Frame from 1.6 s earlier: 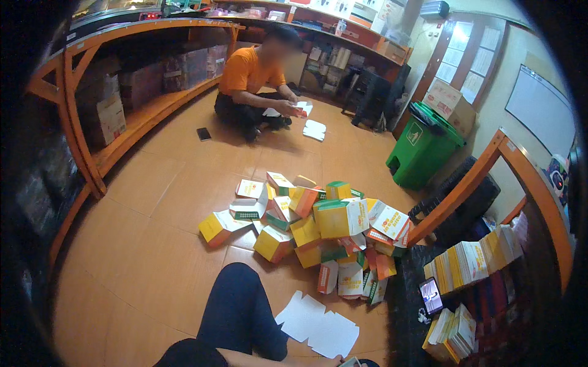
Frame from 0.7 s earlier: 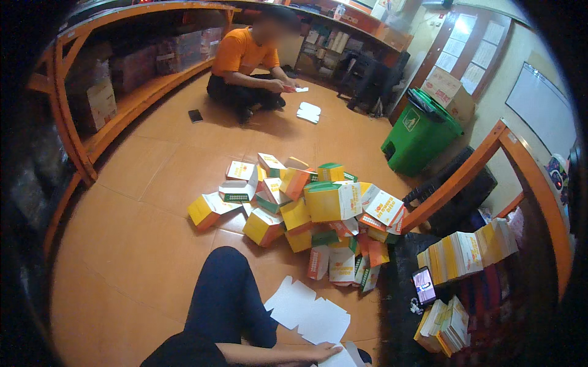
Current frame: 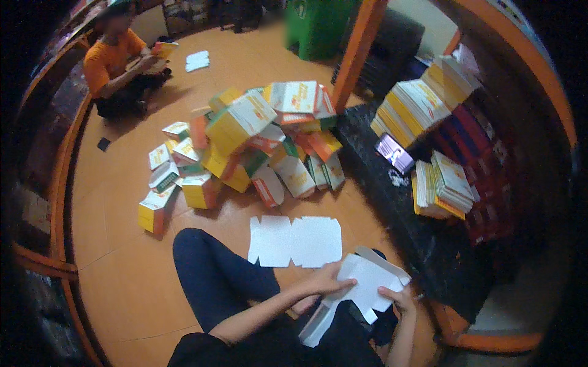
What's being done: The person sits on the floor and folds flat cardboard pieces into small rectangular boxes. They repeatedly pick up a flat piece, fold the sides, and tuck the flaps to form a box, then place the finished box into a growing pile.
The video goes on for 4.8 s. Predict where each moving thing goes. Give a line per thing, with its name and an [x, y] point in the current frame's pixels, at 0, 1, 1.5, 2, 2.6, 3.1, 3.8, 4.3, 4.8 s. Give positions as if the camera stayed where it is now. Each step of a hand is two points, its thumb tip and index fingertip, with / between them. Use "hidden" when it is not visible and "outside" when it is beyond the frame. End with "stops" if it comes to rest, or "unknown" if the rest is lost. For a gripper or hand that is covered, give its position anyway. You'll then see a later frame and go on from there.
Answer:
printed cardboard food box blank: [361, 286] [337, 314] [345, 323] [347, 328] [375, 249] [317, 250] [308, 272] [260, 237] [274, 244]
left hand: [353, 284]/[351, 268] [325, 300]/[334, 298] [347, 306]/[356, 308] [353, 315]/[361, 295] [349, 269]/[348, 253] [296, 240]/[294, 239] [293, 270]/[297, 261] [241, 233]/[237, 223] [268, 238]/[268, 243]
right hand: [377, 294]/[385, 271] [368, 339]/[355, 309] [357, 293]/[353, 304] [369, 294]/[355, 308] [410, 230]/[394, 230] [355, 218]/[336, 222] [339, 242]/[325, 240] [318, 246]/[302, 240] [276, 260]/[282, 247]

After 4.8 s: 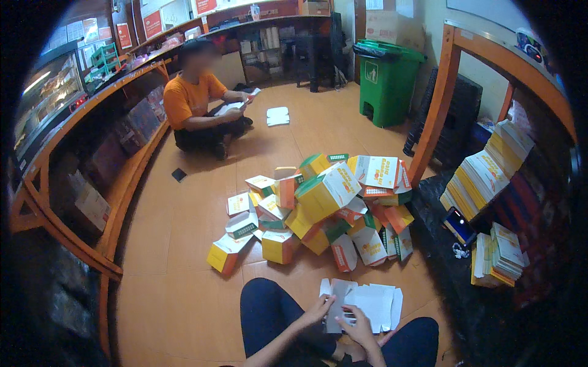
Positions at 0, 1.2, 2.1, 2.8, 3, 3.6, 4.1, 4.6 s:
printed cardboard food box blank: [338, 305] [366, 300] [370, 335] [333, 300] [336, 300] [317, 291] [321, 291] [325, 297]
left hand: [334, 299]/[331, 302] [341, 312]/[337, 302] [318, 310]/[316, 298] [329, 307]/[327, 302] [335, 310]/[334, 308] [347, 322]/[341, 298] [332, 313]/[330, 303] [340, 313]/[339, 304]
right hand: [338, 320]/[346, 309] [340, 326]/[345, 314] [333, 314]/[334, 309] [352, 316]/[353, 312] [358, 313]/[361, 313] [342, 315]/[356, 292] [356, 308]/[361, 299] [350, 312]/[355, 306]

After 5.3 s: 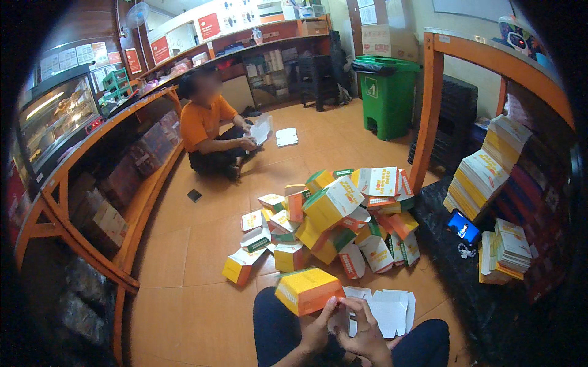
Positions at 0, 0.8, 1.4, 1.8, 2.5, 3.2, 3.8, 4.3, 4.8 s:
printed cardboard food box blank: [312, 294] [324, 283] [325, 310] [330, 313] [348, 303] [336, 302] [335, 291] [315, 304] [317, 320]
left hand: [333, 302]/[327, 291] [351, 319]/[348, 312] [350, 317]/[352, 312] [347, 316]/[350, 312] [351, 308]/[351, 299] [343, 317]/[341, 314] [334, 315]/[333, 313] [343, 313]/[339, 307] [342, 326]/[335, 312]
right hand: [338, 324]/[346, 300] [372, 310]/[372, 307] [360, 315]/[360, 306] [359, 326]/[359, 317] [367, 320]/[366, 313] [356, 327]/[358, 319] [339, 325]/[338, 311] [356, 324]/[360, 308] [357, 329]/[364, 323]

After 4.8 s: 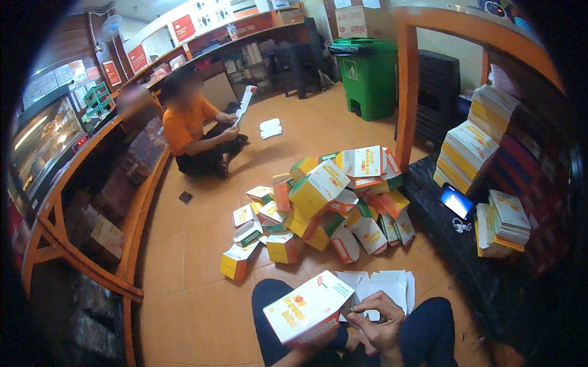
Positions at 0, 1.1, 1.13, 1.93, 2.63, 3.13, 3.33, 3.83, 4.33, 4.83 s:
printed cardboard food box blank: [311, 308] [308, 308] [309, 306] [318, 317] [337, 296] [357, 289] [375, 315] [359, 311] [345, 301] [338, 324]
left hand: [338, 312]/[330, 299] [346, 319]/[343, 304] [351, 319]/[348, 304] [342, 324]/[340, 308] [340, 316]/[340, 306] [339, 321]/[346, 308] [333, 331]/[345, 318] [341, 300]/[342, 294] [329, 294]/[322, 278] [324, 307]/[327, 303]
right hand: [350, 315]/[357, 308] [338, 319]/[344, 294] [338, 319]/[346, 293] [358, 322]/[357, 303] [353, 321]/[353, 311] [392, 295]/[397, 273] [393, 289]/[395, 273] [367, 299]/[369, 290] [367, 306]/[364, 304] [352, 319]/[355, 306]

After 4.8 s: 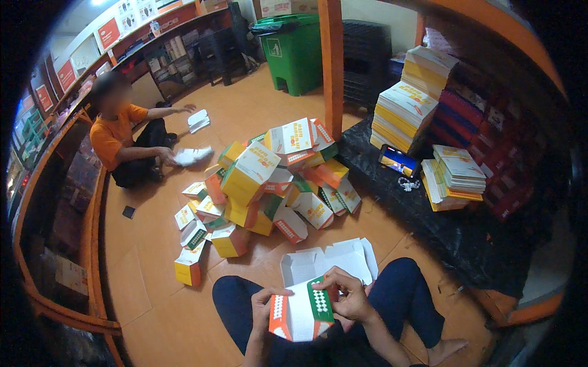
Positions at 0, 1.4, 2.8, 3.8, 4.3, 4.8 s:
printed cardboard food box blank: [301, 310] [234, 260] stops
printed cardboard food box blank: [333, 262] [316, 265] [265, 292] [249, 277] [256, 298] [251, 277]
left hand: [284, 295]/[286, 290] [293, 275]/[291, 268] [298, 289]/[292, 282] [307, 284]/[301, 275] [328, 300]/[318, 278] [294, 287]/[290, 282]
right hand: [315, 302]/[314, 287] [310, 279]/[311, 275] [309, 293]/[304, 282] [310, 286]/[306, 267] [324, 279]/[329, 256] [326, 268]/[330, 261]

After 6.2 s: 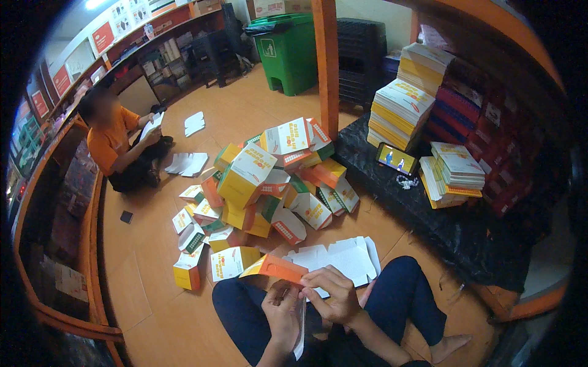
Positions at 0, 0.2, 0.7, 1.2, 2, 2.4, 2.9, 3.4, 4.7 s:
printed cardboard food box blank: [280, 277] [283, 274] [287, 263] [263, 296] [280, 283] [312, 276] [298, 280] [284, 284] [280, 286]
left hand: [293, 286]/[290, 277] [289, 284]/[285, 271] [336, 310]/[326, 290] [310, 292]/[308, 284] [307, 288]/[312, 285] [281, 280]/[291, 270] [300, 281]/[298, 274] [301, 289]/[295, 285] [266, 284]/[270, 280]
right hand: [302, 292]/[307, 285] [296, 301]/[300, 282] [338, 272]/[342, 275] [319, 295]/[315, 281] [320, 299]/[318, 287] [331, 277]/[343, 265] [321, 285]/[319, 278] [306, 291]/[308, 283] [305, 294]/[288, 279]

